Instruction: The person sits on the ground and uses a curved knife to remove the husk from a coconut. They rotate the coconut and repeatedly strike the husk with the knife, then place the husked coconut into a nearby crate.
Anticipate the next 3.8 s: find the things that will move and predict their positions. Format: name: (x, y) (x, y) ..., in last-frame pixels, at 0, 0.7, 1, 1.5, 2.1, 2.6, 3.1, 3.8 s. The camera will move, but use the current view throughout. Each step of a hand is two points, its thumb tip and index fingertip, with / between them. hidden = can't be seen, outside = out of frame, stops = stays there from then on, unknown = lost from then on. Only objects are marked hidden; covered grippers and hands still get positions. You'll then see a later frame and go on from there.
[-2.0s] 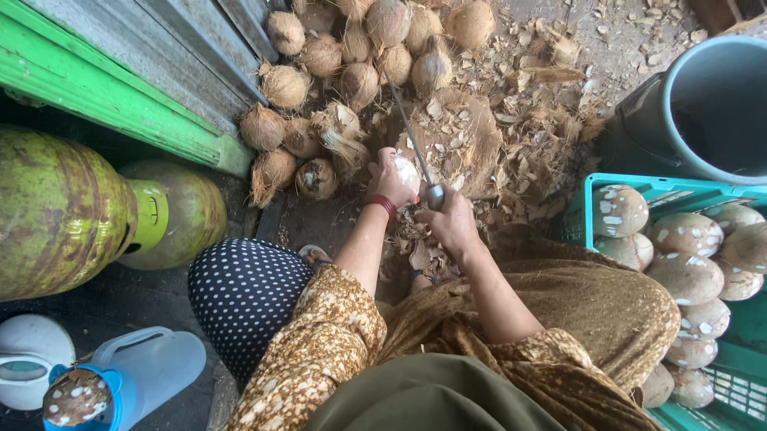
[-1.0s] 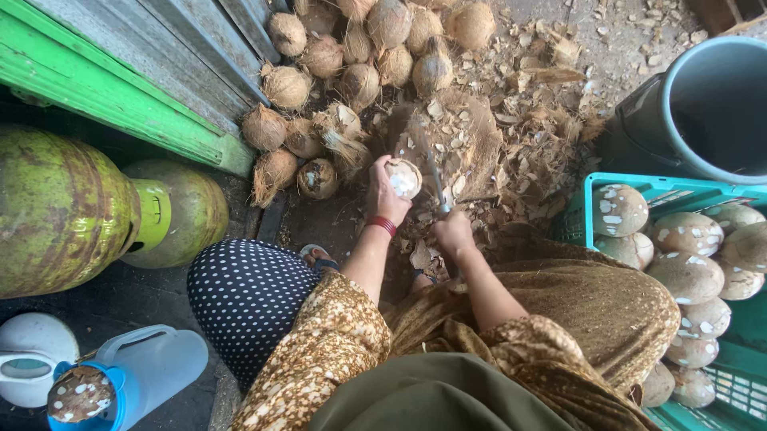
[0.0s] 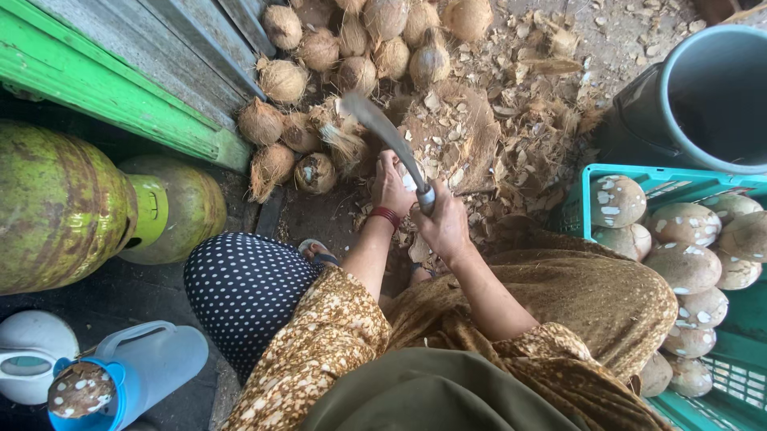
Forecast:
curved knife: (404, 153) (426, 185) (411, 168) (412, 155) (411, 164) (417, 166) (420, 161) (409, 161)
left hand: (420, 186)/(393, 153) (418, 195)/(400, 158) (424, 187)/(390, 150) (416, 187)/(395, 159) (415, 189)/(393, 149) (415, 193)/(395, 153) (406, 187)/(379, 148) (413, 190)/(386, 152)

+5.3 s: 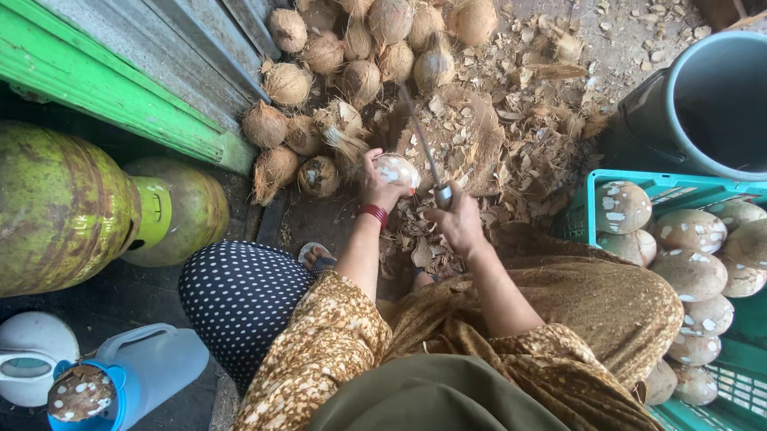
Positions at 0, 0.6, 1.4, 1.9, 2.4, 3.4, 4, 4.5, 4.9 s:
small pale coconut: (397, 174) (404, 172) (407, 177) (410, 183) (406, 174) (398, 180) (401, 181) stops
curved knife: (428, 153) (422, 169) (415, 167) (424, 175) (426, 175) (408, 168) (411, 165) (423, 157) (439, 166)
left hand: (413, 190)/(379, 148) (415, 199)/(391, 143) (422, 205)/(399, 150) (423, 210)/(398, 156) (415, 204)/(394, 160) (409, 203)/(386, 165) (410, 202)/(389, 164) (403, 209)/(388, 168) (413, 202)/(391, 152)
right hand: (429, 212)/(439, 197) (424, 226)/(434, 216) (418, 225)/(426, 213) (431, 230)/(435, 224) (427, 228)/(433, 217) (418, 227)/(423, 212) (422, 230)/(424, 221) (426, 225)/(429, 217) (429, 222)/(433, 216)

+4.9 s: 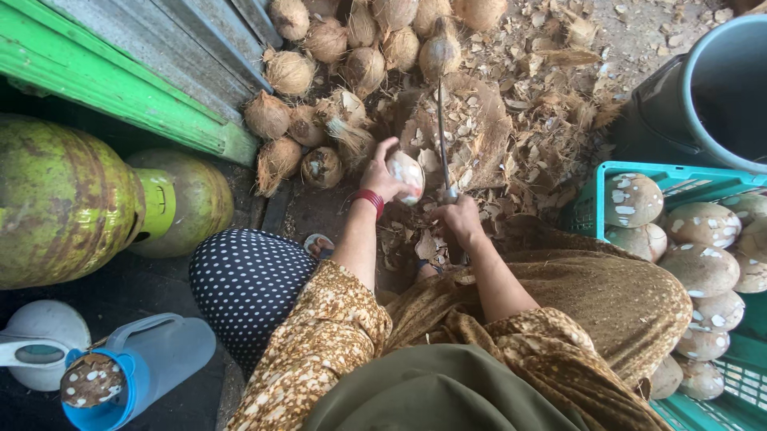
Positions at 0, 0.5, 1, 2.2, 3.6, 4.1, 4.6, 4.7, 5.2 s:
small pale coconut: (405, 177) (408, 190) (400, 162) (412, 165) (407, 174) (403, 172) (412, 171) stops
curved knife: (445, 157) (428, 141) (424, 157) (425, 149) (410, 158) (430, 161) (442, 158) (438, 152) (441, 165)
left hand: (418, 193)/(395, 142) (416, 207)/(405, 171) (416, 189)/(394, 140) (422, 194)/(399, 140) (423, 179)/(389, 140) (419, 202)/(392, 143) (416, 199)/(399, 150) stops

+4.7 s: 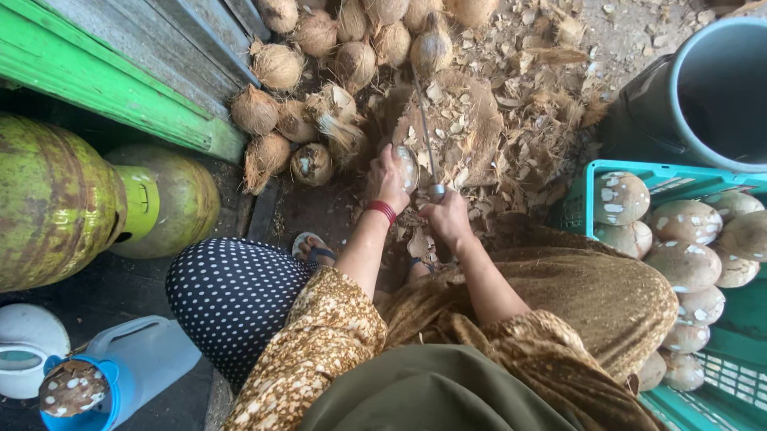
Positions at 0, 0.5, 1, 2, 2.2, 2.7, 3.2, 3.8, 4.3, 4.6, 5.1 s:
curved knife: (429, 148) (432, 162) (428, 156) (411, 153) (407, 145) (415, 150) (410, 145) (423, 161) (423, 168) (419, 145) (426, 147)
left hand: (404, 190)/(390, 144) (417, 200)/(392, 143) (406, 191)/(393, 143) (403, 194)/(393, 148) (405, 190)/(390, 145) (407, 188)/(389, 144) (404, 186)/(391, 143) (421, 199)/(391, 144) (422, 202)/(394, 143) (419, 199)/(395, 142) (413, 192)/(389, 141)
right hand: (425, 207)/(429, 194) (427, 212)/(426, 205) (427, 208)/(431, 204) (424, 211)/(426, 197) (424, 206)/(428, 196) (420, 207)/(426, 197) (422, 207)/(425, 198) (422, 221)/(425, 214) (419, 218)/(426, 215) (424, 209)/(429, 199) (426, 209)/(431, 204)

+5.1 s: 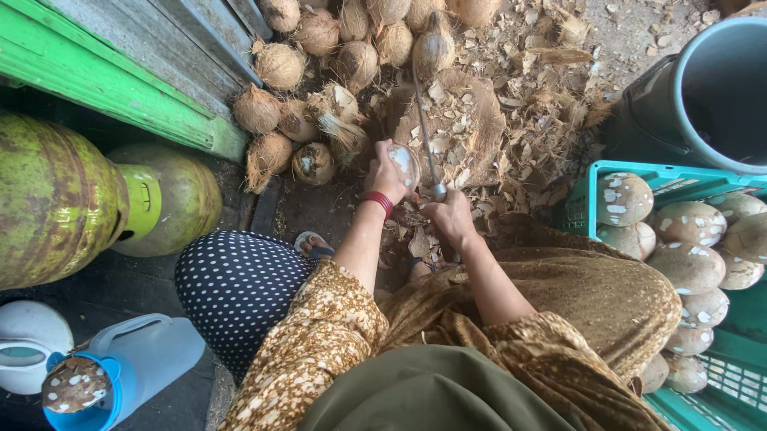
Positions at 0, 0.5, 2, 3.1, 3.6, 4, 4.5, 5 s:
curved knife: (428, 147) (421, 153) (424, 144) (424, 154) (416, 146) (418, 159) (423, 169) (427, 163)
left hand: (415, 192)/(391, 141) (417, 193)/(383, 138) (408, 185)/(402, 146) (394, 173)/(394, 129) (398, 187)/(387, 147) (408, 187)/(387, 147) (400, 191)/(394, 155) (414, 193)/(390, 144)

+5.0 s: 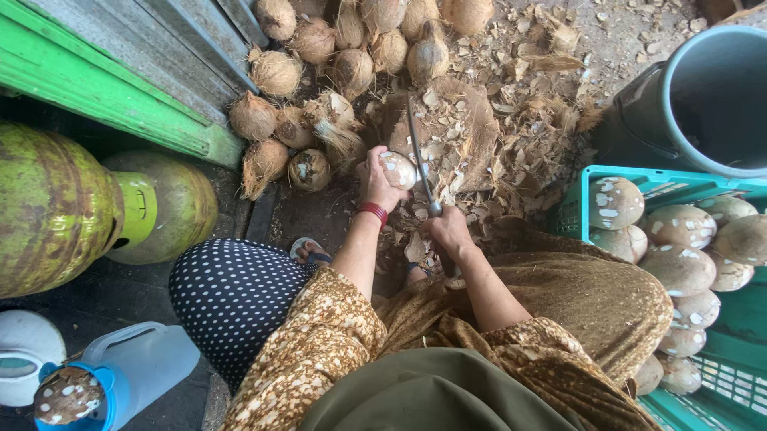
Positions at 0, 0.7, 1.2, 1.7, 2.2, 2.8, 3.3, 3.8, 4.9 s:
small pale coconut: (398, 171) (404, 174) (396, 174) (397, 174) (402, 175) (401, 177) (399, 170) (404, 170) (429, 165)
curved knife: (422, 168) (421, 151) (404, 163) (404, 162) (411, 159) (413, 158) (417, 155) (414, 155) (439, 197)
left hand: (410, 198)/(385, 149) (413, 196)/(395, 150) (411, 197)/(389, 151) (411, 194)/(389, 150) (410, 193)/(391, 150) (411, 199)/(390, 151) (413, 192)/(392, 143) (421, 196)/(395, 137) (411, 166)/(424, 134)

